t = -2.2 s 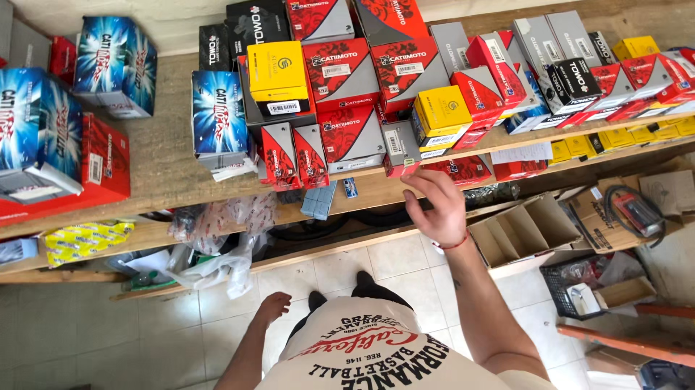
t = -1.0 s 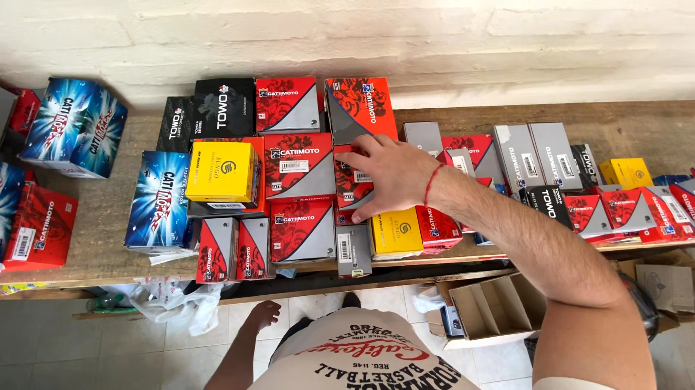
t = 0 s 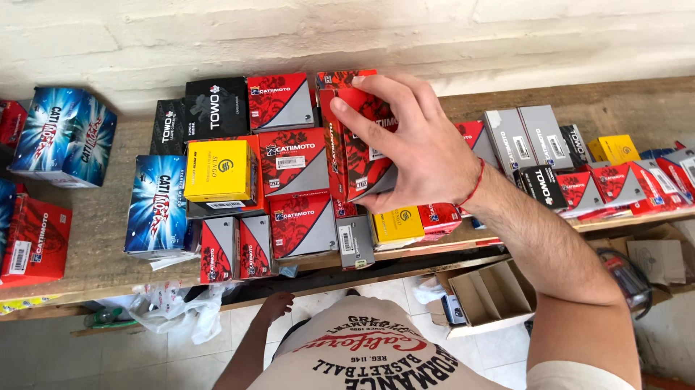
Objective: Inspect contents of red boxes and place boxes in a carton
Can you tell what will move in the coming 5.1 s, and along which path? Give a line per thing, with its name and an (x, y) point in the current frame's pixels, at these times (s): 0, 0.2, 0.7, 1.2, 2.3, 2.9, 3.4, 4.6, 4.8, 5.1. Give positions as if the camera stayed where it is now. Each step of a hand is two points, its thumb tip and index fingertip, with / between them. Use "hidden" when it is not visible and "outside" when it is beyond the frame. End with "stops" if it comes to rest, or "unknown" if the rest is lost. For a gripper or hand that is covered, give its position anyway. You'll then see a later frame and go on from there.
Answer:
red and grey Catimoto box: (364, 146) (362, 184) (372, 321) outside outside outside outside outside outside outside
left hand: (292, 295)/(299, 296) (299, 292)/(301, 292) (333, 323)/(341, 327) outside/(438, 354) outside outside outside outside outside outside
right hand: (351, 199)/(339, 103) (338, 243)/(346, 149) (326, 355)/(396, 299) outside outside outside outside outside outside outside

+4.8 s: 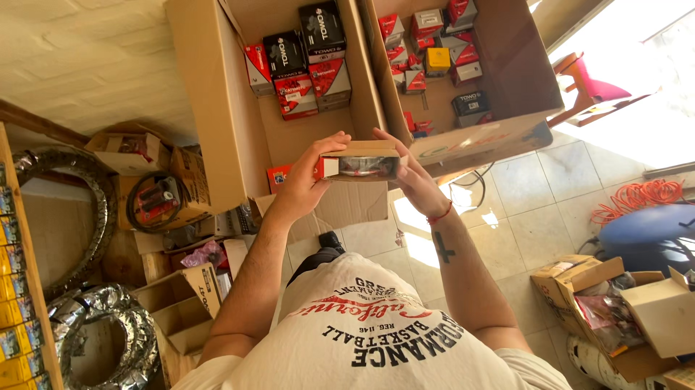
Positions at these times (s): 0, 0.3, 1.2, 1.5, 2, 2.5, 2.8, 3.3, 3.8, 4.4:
red and grey Catimoto box: (359, 163) (348, 119) (340, 52) (342, 44) (343, 46) (343, 49) (331, 49) (318, 79) (291, 127) (292, 169)
round metal part in plastic bag: (365, 167) (357, 135) (343, 83) (347, 82) (347, 76) (346, 84) (328, 86) (259, 90) (233, 110) (248, 119)
left hand: (334, 172)/(345, 150) (343, 147)/(331, 85) (294, 76)/(285, 59) (345, 84)/(341, 74) (328, 74)/(330, 77) (342, 99)/(337, 71) (312, 96)/(319, 74) (260, 114)/(231, 101) (227, 129)/(212, 117) (239, 137)/(226, 123)
right hand: (395, 165)/(378, 129) (380, 137)/(371, 113) (373, 85)/(367, 67) (361, 87)/(364, 70) (364, 87)/(368, 68) (364, 84)/(369, 65) (357, 84)/(359, 63) (342, 90)/(337, 84) (304, 121)/(310, 125) (303, 166)/(312, 151)

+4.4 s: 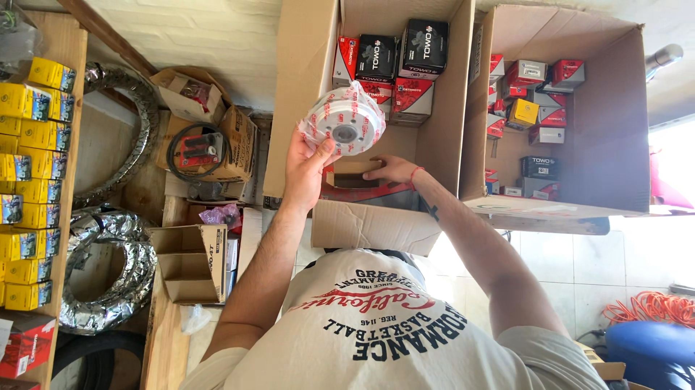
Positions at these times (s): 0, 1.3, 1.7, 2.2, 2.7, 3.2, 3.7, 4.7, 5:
red and grey Catimoto box: (354, 177) (383, 172) stops
round metal part in plastic bag: (343, 124) (432, 131) (437, 140) (444, 133) (441, 137) (452, 137) (440, 140) (419, 107) (410, 107)
left hand: (329, 139)/(319, 119) (407, 130)/(440, 127) (399, 94)/(398, 79) (398, 107)/(407, 98) (414, 114)/(421, 113) (409, 103)/(410, 117) (408, 115)/(419, 93) (402, 117)/(400, 110) (399, 118)/(396, 99)
right hand: (361, 174)/(371, 160) (426, 150)/(434, 119) (435, 150)/(440, 122) (448, 139)/(458, 118) (435, 149)/(456, 117) (449, 138)/(462, 114) (442, 143)/(452, 116) (421, 137)/(442, 99) (421, 134)/(433, 93)

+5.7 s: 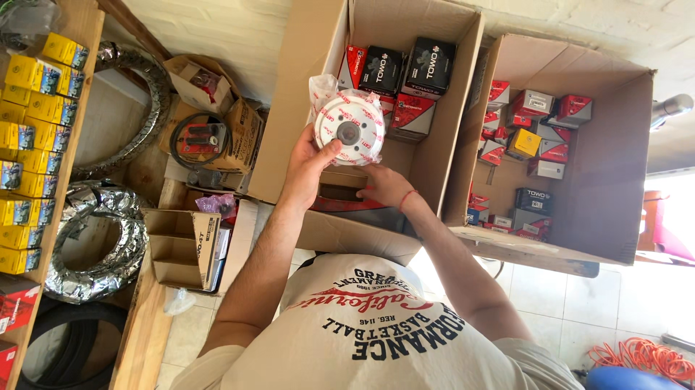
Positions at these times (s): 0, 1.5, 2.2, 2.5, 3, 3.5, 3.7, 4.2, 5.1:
red and grey Catimoto box: (343, 190) (422, 177) (434, 138) (431, 139) (431, 143) (434, 151) (426, 156) (434, 143) (428, 152)
round metal part in plastic bag: (349, 129) (397, 152) (396, 122) (398, 129) (387, 117) (396, 128) (399, 132) (406, 140) (407, 151)
left hand: (341, 142)/(332, 120) (388, 199)/(389, 148) (401, 151)/(390, 108) (393, 156)/(392, 113) (390, 148)/(396, 122) (395, 159)/(409, 130) (385, 167)/(397, 124) (372, 170)/(380, 112) (404, 217)/(408, 158)
right hand: (354, 195)/(356, 163) (420, 129)/(418, 140) (445, 153)/(460, 129) (444, 154)/(454, 131) (436, 156)/(457, 132) (444, 153)/(454, 129) (441, 156)/(452, 132) (458, 149)/(456, 127) (448, 144)/(429, 145)

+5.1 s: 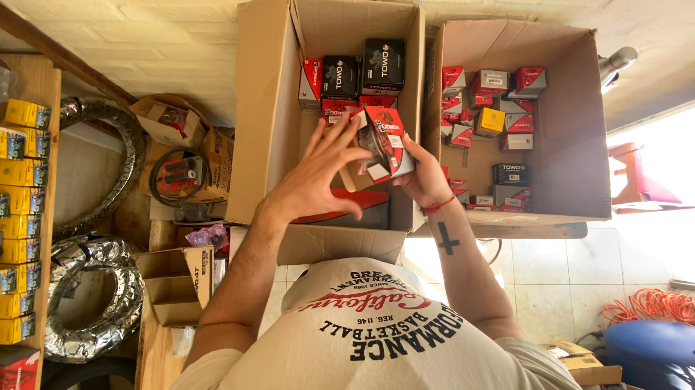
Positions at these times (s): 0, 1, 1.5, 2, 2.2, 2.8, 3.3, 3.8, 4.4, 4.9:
red and grey Catimoto box: (379, 146) (382, 142) (381, 144) (382, 147) (381, 148) (383, 142) (424, 112) (397, 138) (364, 135) (347, 89)
left hand: (372, 213)/(365, 155) (351, 153)/(350, 109) (349, 153)/(336, 105) (340, 141)/(330, 106) (339, 140)/(331, 106) (368, 152)/(345, 96) (273, 122)/(293, 82) (374, 158)/(370, 132) (347, 155)/(330, 132) (275, 114)/(266, 97)
right hand: (407, 135)/(389, 139) (407, 141)/(402, 127) (396, 150)/(417, 118) (401, 156)/(420, 126) (397, 158)/(419, 128) (383, 158)/(417, 127) (427, 139)/(460, 105) (404, 159)/(431, 122) (364, 163)/(372, 147) (351, 113)/(356, 115)

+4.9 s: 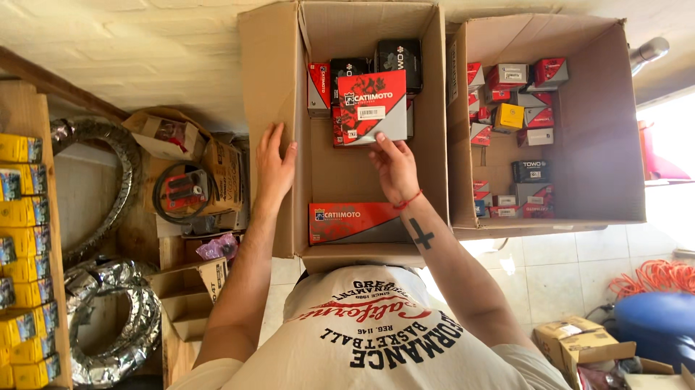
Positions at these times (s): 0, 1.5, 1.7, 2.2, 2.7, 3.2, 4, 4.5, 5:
red and grey Catimoto box: (370, 108) (350, 127) (349, 128) (350, 125) (350, 125) (350, 125) (350, 125) (350, 125) hidden
left hand: (296, 142)/(284, 123) (288, 144)/(283, 123) (288, 143)/(283, 123) (290, 143)/(283, 123) (288, 141)/(279, 121) (240, 270)/(240, 268) outside outside outside
right hand: (377, 135)/(381, 136) (354, 137)/(357, 147) (357, 138)/(355, 148) (322, 168)/(323, 169) (357, 226)/(346, 218) (354, 281)/(346, 281) (331, 344)/(332, 348) (319, 336)/(322, 335) (211, 334)/(213, 331)

